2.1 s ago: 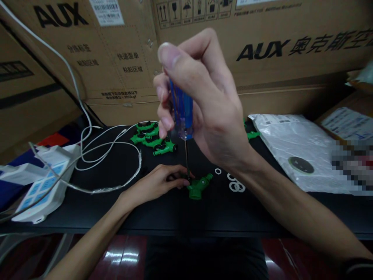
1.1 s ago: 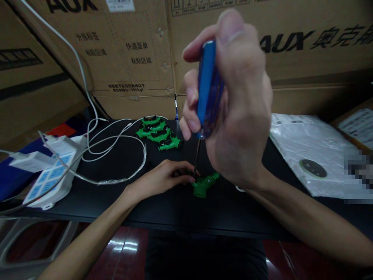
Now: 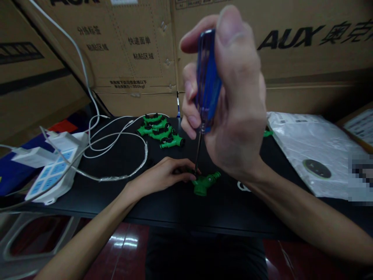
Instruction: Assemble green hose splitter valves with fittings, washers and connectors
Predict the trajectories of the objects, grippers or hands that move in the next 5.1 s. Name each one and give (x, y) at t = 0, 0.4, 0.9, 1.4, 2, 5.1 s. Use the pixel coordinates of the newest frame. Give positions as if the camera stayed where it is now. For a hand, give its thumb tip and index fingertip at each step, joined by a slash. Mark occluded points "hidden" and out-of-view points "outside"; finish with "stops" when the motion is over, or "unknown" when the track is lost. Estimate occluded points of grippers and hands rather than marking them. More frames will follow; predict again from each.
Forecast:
blue-handled screwdriver: (207, 93) hidden hidden (214, 89) (201, 87) hidden
left hand: (195, 179)/(199, 175) (195, 178)/(199, 174) (195, 178)/(201, 174) (195, 179)/(200, 175) (195, 179)/(201, 174) (171, 163)/(174, 155)

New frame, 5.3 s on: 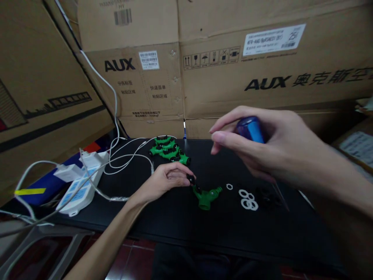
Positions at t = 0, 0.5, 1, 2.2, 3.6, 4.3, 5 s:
blue-handled screwdriver: (255, 140) (221, 147) (223, 143) (222, 148) (238, 196) (230, 192) (229, 190)
small black valve knob: (191, 180) (201, 171) (196, 168) hidden hidden hidden (203, 190)
left hand: (191, 184)/(191, 176) (202, 171)/(204, 169) (199, 164)/(195, 171) (216, 196)/(221, 196) (208, 204)/(222, 168) (212, 215)/(219, 175) (210, 214)/(214, 190)
right hand: (209, 137)/(212, 139) (200, 158)/(201, 158) (204, 156)/(202, 153) (206, 162)/(202, 161) (232, 202)/(205, 185) (223, 199)/(208, 195) (218, 199)/(209, 197)

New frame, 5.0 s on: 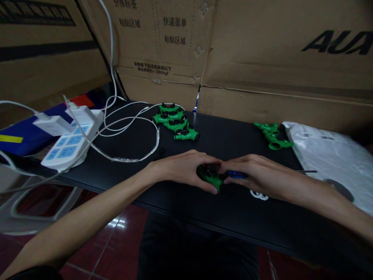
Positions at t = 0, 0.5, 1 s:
blue-handled screwdriver: (242, 175) (239, 166) hidden
left hand: (217, 196)/(224, 173) (213, 192)/(218, 170) (219, 174)/(229, 163)
right hand: (227, 182)/(216, 178) (225, 178)/(213, 167) unknown

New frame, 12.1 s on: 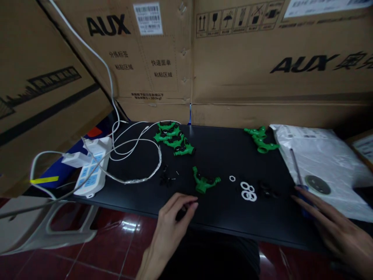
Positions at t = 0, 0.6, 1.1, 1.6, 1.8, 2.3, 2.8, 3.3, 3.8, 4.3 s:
green Y-shaped hose splitter: (203, 184) (214, 183) (212, 182) (210, 157) (209, 157) (209, 153) (211, 152) stops
left hand: (195, 206)/(199, 201) (219, 185)/(221, 174) (217, 188)/(215, 180) (216, 160)/(218, 154) (217, 160)/(223, 157) (220, 157)/(218, 158) (218, 153)/(217, 158) (218, 152)/(219, 158) stops
right hand: (319, 221)/(299, 198) (269, 192)/(261, 184) (241, 175)/(241, 177) (219, 148)/(218, 153) (217, 150)/(216, 151) (217, 155)/(215, 154) (219, 155)/(217, 153) (218, 154)/(218, 155) (219, 154)/(221, 157) (221, 152)/(222, 154)

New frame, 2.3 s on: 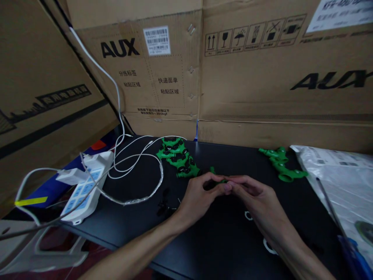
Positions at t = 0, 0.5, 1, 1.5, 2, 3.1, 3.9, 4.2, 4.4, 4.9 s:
green Y-shaped hose splitter: (217, 180) (220, 180) (220, 182) (219, 182) (221, 180) (254, 188) (231, 201) (228, 204) (230, 205) (233, 204)
left hand: (232, 189)/(229, 187) (229, 184)/(228, 188) (229, 182)/(229, 189) (227, 182)/(230, 187) (227, 183)/(231, 186) (262, 239)/(262, 232) (225, 176)/(223, 175) (227, 184)/(226, 182) (229, 184)/(232, 180) (232, 184)/(235, 187)
right hand: (227, 185)/(224, 182) (230, 185)/(227, 182) (229, 185)/(229, 185) (230, 185)/(232, 187) (232, 182)/(234, 183) (253, 169)/(247, 169) (225, 186)/(217, 183) (226, 185)/(215, 187) (228, 186)/(217, 187) (230, 185)/(217, 181)

